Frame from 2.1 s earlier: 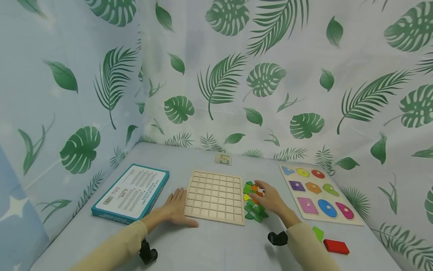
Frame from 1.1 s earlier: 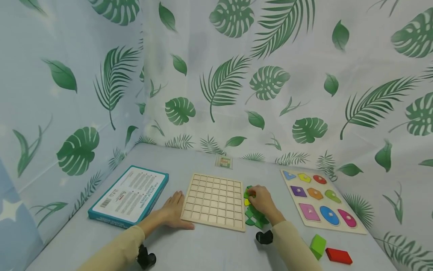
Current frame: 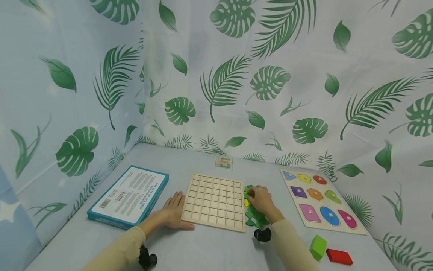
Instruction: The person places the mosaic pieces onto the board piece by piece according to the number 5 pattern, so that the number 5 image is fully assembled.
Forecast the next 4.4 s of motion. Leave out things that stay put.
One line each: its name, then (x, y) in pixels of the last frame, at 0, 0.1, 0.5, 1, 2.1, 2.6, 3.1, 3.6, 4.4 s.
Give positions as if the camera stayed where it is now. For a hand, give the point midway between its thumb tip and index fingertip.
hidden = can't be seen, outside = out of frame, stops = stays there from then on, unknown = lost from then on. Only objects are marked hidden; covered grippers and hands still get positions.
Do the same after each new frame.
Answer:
light green square tile: (247, 195) (248, 194) (242, 189) (235, 187) (230, 187) stops
right hand: (255, 194) (257, 193) (251, 187) (243, 186) (237, 186) (238, 186) (253, 183) (255, 187) (257, 187)

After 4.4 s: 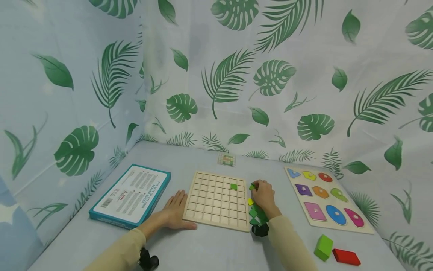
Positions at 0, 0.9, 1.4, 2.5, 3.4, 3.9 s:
light green square tile: (252, 187) (239, 182) (231, 182) (226, 185) stops
right hand: (260, 186) (247, 180) (238, 180) (233, 183) (251, 184) (261, 190)

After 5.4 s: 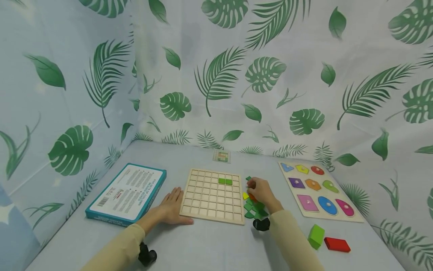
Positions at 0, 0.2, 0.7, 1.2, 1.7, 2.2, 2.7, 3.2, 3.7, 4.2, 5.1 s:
light green square tile: hidden hidden (246, 188) (237, 181) (226, 180) (218, 178) (213, 179) stops
right hand: (254, 187) (252, 186) (253, 185) (245, 177) (234, 175) (225, 174) (220, 176) (221, 176) (229, 172) (242, 172) (255, 174)

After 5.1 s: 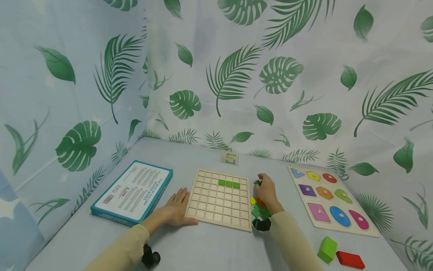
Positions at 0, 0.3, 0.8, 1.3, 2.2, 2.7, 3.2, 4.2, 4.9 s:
dark green quarter-circle tile: (258, 182) (255, 183) (255, 185) (254, 186) (238, 180) (225, 179) (218, 179) (214, 181) (215, 182)
right hand: (264, 179) (262, 180) (261, 183) (262, 184) (246, 178) (233, 176) (226, 177) (223, 178) (245, 176)

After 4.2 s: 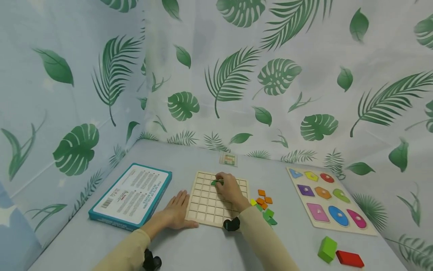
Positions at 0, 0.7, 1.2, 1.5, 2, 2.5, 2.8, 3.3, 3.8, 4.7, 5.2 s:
orange square tile: (262, 193) (262, 193) (262, 193) (262, 193) (262, 192) (260, 185) (246, 184) (230, 185) (220, 186) (212, 188) (213, 188)
right hand: (223, 179) (245, 177) (262, 182) (271, 185) (268, 190) (264, 185) (252, 182) (237, 182) (226, 183) (220, 184) (233, 183)

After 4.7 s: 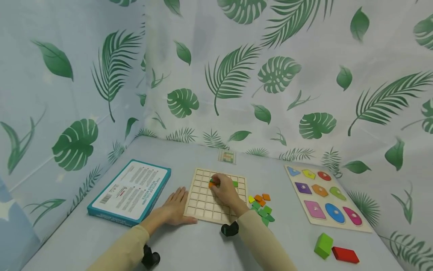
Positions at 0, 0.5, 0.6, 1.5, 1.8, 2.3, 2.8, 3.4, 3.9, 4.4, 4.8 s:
orange square tile: (258, 198) (258, 198) (258, 198) (259, 198) (259, 198) (259, 198) (260, 195) (241, 193) (227, 193) (217, 190) (212, 190)
right hand: (219, 182) (231, 180) (235, 181) (263, 191) (266, 195) (267, 196) (268, 192) (250, 189) (237, 189) (226, 187) (222, 187)

